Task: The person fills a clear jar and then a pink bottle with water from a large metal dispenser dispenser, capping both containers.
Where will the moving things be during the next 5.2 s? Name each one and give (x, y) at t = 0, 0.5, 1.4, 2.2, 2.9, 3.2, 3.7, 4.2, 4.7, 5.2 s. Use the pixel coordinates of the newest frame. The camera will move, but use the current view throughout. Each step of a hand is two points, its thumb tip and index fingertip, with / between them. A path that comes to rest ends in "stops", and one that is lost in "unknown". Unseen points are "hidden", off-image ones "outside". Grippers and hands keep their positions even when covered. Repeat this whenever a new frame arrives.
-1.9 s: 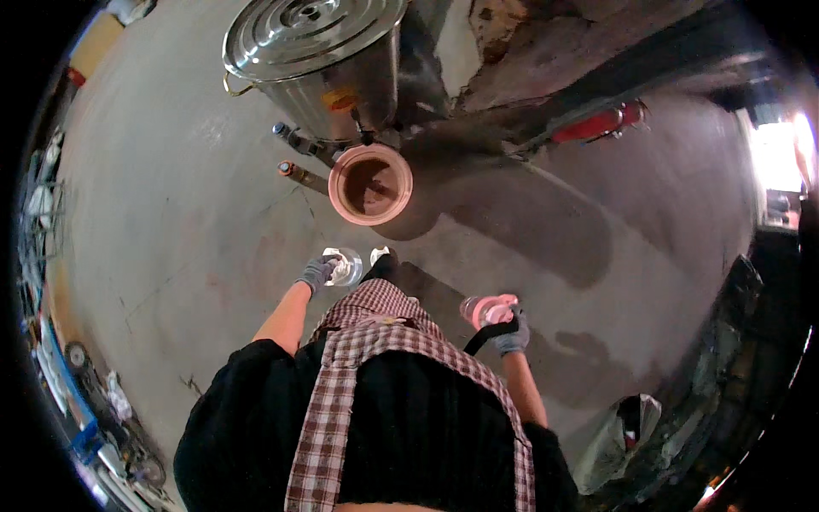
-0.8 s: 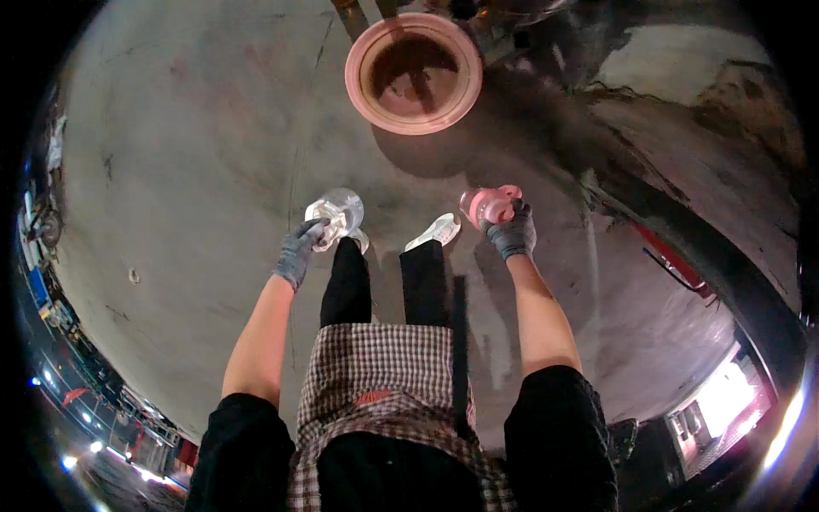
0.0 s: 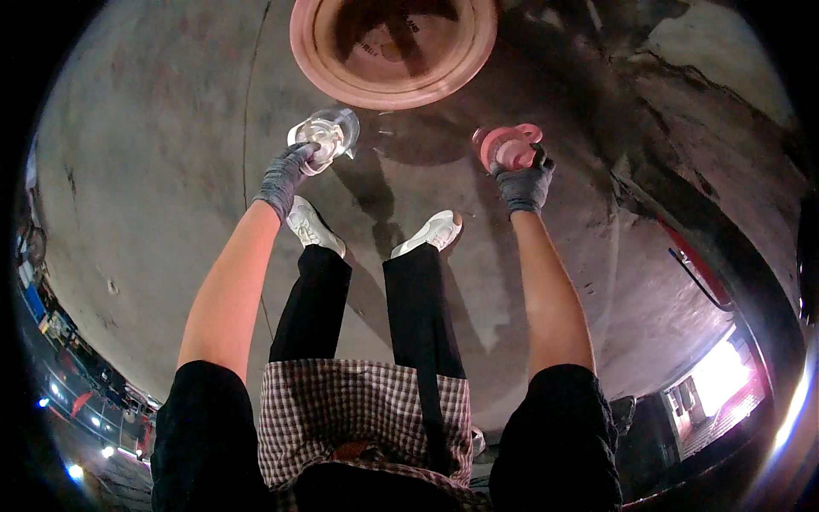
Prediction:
clear plastic jar: (334, 132) (327, 130) (327, 130) (335, 125) (302, 142) (318, 106) (390, 131) (415, 140) (396, 100) (388, 132)
cream jar lid with handle and straw: (316, 141) (312, 141) (312, 141) (321, 136) (262, 153) (238, 146) (327, 203) (384, 217) (321, 120) (301, 169)
left hand: (312, 145)/(317, 144) (293, 321)/(273, 274) (276, 474)/(288, 462) (330, 162)/(343, 121) (274, 175)/(259, 110) (270, 190)/(229, 72) (347, 229)/(350, 177) (377, 203)/(384, 146) (317, 74)/(301, 37) (321, 206)/(269, 104)
right hand: (493, 163)/(531, 145) (468, 222)/(508, 202) (435, 465)/(436, 456) (372, 137)/(368, 131) (342, 103)/(337, 102) (380, 59)/(320, 66) (453, 109)/(377, 72) (476, 100)/(382, 81) (465, 90)/(406, 51) (461, 127)/(384, 77)

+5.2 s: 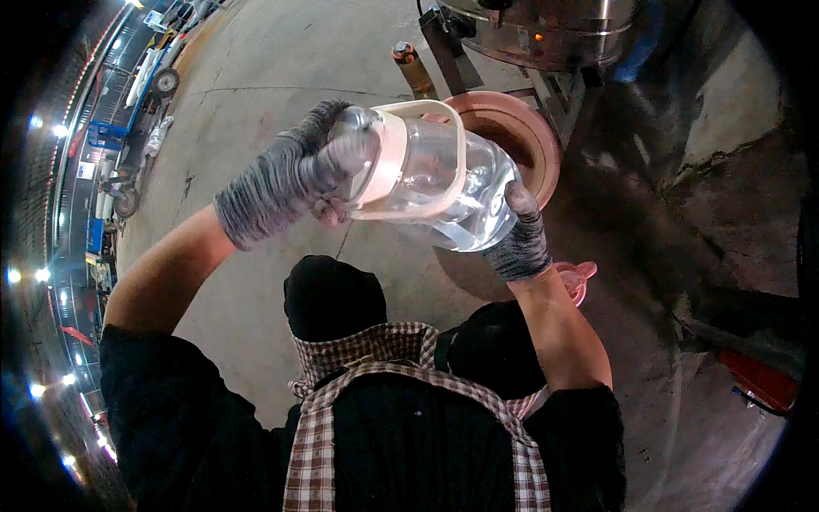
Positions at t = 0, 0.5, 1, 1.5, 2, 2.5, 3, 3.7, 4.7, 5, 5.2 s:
clear plastic jar: (454, 188) (460, 198) (468, 195) (455, 186) (448, 196) (447, 188) (519, 183) (524, 173) (466, 128) (483, 120) (491, 134)
cream jar lid with handle and straw: (374, 160) (386, 181) (408, 189) (380, 169) (387, 188) (302, 137) (260, 221) (344, 220) (338, 214) stops
left hand: (377, 171)/(369, 125) (350, 237)/(423, 125) (380, 200)/(448, 200) (388, 168)/(378, 125) (358, 220)/(411, 186) (308, 171)/(304, 93) (252, 227)/(262, 216) (356, 220)/(341, 216) (434, 173)/(410, 61) (473, 126)/(450, 58) (473, 136)/(456, 88)
right hand: (514, 183)/(460, 152) (524, 178)/(452, 155) (523, 179)/(467, 161) (514, 180)/(465, 158) (502, 174)/(452, 164) (519, 176)/(471, 159) (559, 167)/(511, 158) (513, 166)/(487, 159) (545, 120)/(494, 116) (563, 124)/(505, 115) (566, 141)/(514, 134)

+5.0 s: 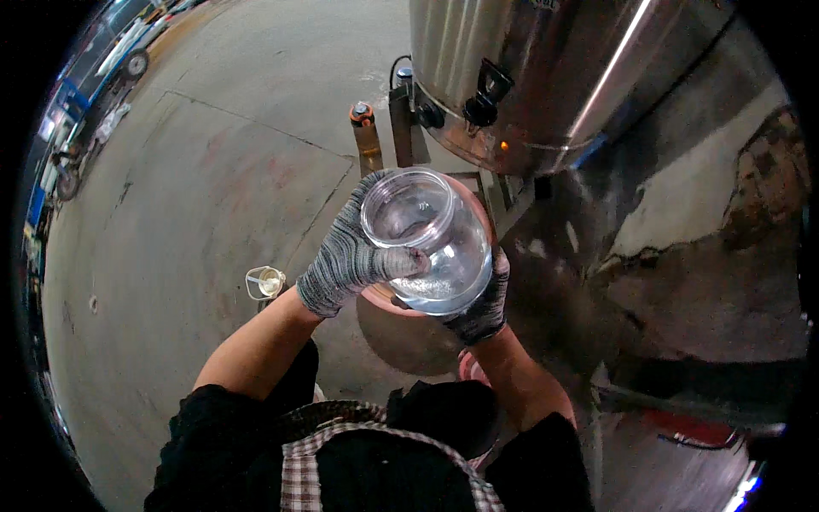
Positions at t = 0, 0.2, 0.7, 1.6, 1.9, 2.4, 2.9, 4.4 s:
clear plastic jar: (430, 243) (434, 252) (478, 306) (478, 314) (476, 318) (458, 295) (445, 205) (466, 180)
black dispenser tap lever: (493, 82) (493, 82) (493, 82) (493, 82) (493, 82) (493, 82) (493, 82) (477, 105)
left hand: (425, 267)/(411, 175) (420, 265)/(407, 196) (455, 319)/(457, 272) (457, 307)/(456, 274) (454, 303)/(463, 274) (460, 270)/(462, 245) (464, 200)/(445, 162) (487, 165)/(467, 122)
right hand: (504, 249)/(448, 225) (503, 261)/(453, 243) (475, 337)/(491, 317) (453, 354)/(491, 325) (533, 335)/(505, 320) (485, 323)/(471, 303) (503, 103)/(523, 64) (481, 141)/(479, 128)

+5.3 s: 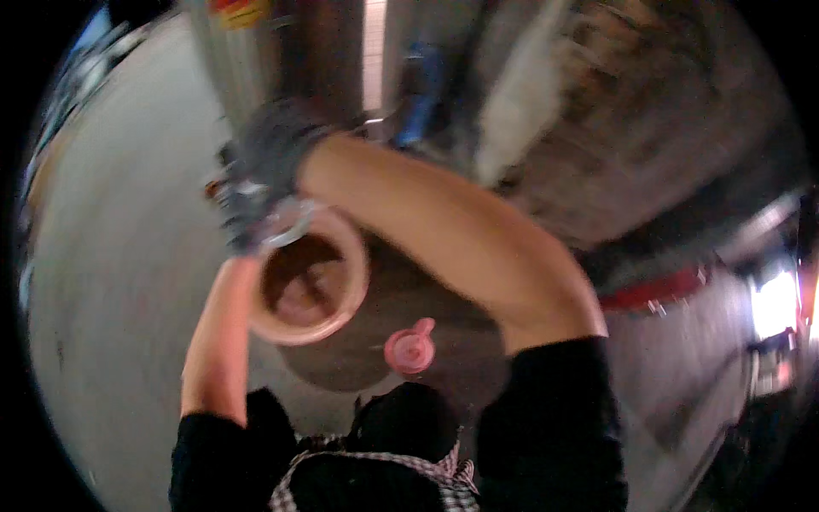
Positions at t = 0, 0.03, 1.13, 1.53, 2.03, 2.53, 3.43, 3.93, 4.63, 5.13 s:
clear plastic jar: (282, 215) (280, 217) (291, 227) (303, 210) (308, 196) (301, 195) (306, 195) (305, 197) (297, 198) (294, 198)
left hand: (270, 184)/(264, 174) (266, 186)/(260, 177) (278, 179)/(274, 172) (292, 171)/(279, 154) (321, 182)/(291, 155) (318, 180)/(287, 153) (310, 181)/(295, 162) (306, 186)/(292, 169) (309, 189)/(276, 159) (311, 188)/(277, 159)
right hand: (256, 178)/(255, 159) (255, 181)/(254, 161) (285, 169)/(290, 151) (283, 177)/(285, 171) (299, 164)/(293, 144) (299, 163)/(292, 141) (303, 162)/(294, 141) (299, 161)/(289, 142) stops

